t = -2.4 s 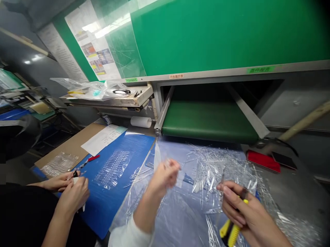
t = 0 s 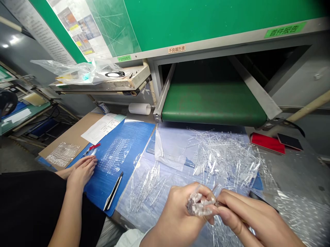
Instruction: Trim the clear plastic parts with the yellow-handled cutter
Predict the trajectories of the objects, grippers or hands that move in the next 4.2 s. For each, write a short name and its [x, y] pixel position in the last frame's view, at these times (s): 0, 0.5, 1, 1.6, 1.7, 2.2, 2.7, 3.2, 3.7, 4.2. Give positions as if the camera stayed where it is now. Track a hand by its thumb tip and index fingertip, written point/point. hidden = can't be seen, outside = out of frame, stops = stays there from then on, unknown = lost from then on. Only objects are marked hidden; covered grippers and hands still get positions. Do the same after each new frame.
yellow-handled cutter: hidden [219, 203] [220, 206] [218, 204] [218, 204] [217, 202] [239, 185] [226, 196] [213, 206] [213, 204]
bunch of clear plastic parts: [200, 204] [199, 205] [198, 206] [193, 201] [194, 204] [197, 205] [193, 202] [193, 201] [195, 206] [194, 204]
left hand: [225, 207]/[213, 212] [225, 206]/[211, 214] [226, 212]/[214, 215] [218, 206]/[210, 213] [220, 206]/[210, 213] [211, 206]/[207, 214] [217, 204]/[207, 217] [223, 203]/[211, 208] [222, 210]/[209, 215] [221, 208]/[208, 214]

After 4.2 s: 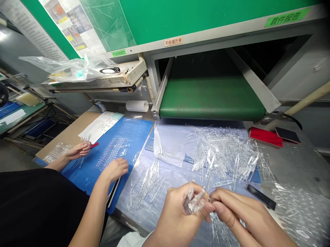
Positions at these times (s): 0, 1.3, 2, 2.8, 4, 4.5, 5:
yellow-handled cutter: [212, 200] [250, 179] [256, 206] [244, 203] [229, 188] [219, 184] [224, 201]
bunch of clear plastic parts: [194, 201] [193, 202] [197, 196] [188, 188] [186, 185] [186, 186] [187, 188]
left hand: [221, 204]/[208, 210] [222, 207]/[209, 215] [214, 201]/[216, 193] [205, 182]/[200, 180] [205, 185]/[206, 188] [208, 188]/[205, 191] [208, 195]/[203, 202]
right hand: [213, 202]/[217, 225] [232, 181]/[230, 186] [230, 194]/[232, 202] [225, 178]/[231, 186] [205, 178]/[208, 188] [203, 179]/[205, 188] [207, 198]/[208, 213]

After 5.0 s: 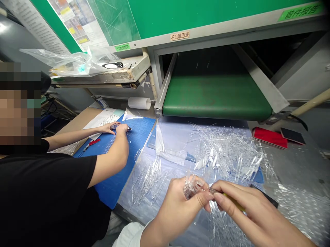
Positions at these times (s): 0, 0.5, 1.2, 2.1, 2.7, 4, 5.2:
yellow-handled cutter: [230, 200] [233, 202] hidden [190, 184] [214, 193] hidden [250, 167]
bunch of clear plastic parts: [192, 187] [193, 189] [197, 199] [171, 182] [185, 194] [177, 180] [187, 195]
left hand: [213, 194]/[209, 200] [215, 196]/[210, 204] [214, 204]/[210, 216] [178, 177]/[180, 179] [193, 184]/[202, 195] [197, 177]/[199, 179] [211, 197]/[203, 210]

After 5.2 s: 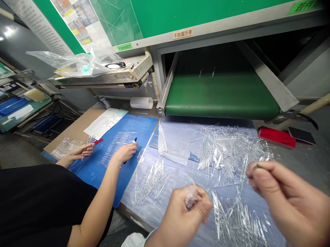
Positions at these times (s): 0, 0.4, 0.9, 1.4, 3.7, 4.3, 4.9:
yellow-handled cutter: [258, 168] [222, 187] [206, 177] [236, 185] hidden [197, 179] [226, 184]
bunch of clear plastic parts: [191, 196] [188, 191] [180, 186] [174, 181] [183, 196] [177, 190] [181, 188]
left hand: [217, 198]/[208, 212] [208, 192]/[200, 192] [188, 180]/[192, 183] [184, 175]/[186, 180] [203, 200]/[196, 215] [185, 185]/[187, 186] [186, 177]/[185, 175]
right hand: [244, 173]/[241, 180] [205, 176]/[209, 190] [188, 171]/[193, 184] [221, 159]/[225, 166] unknown

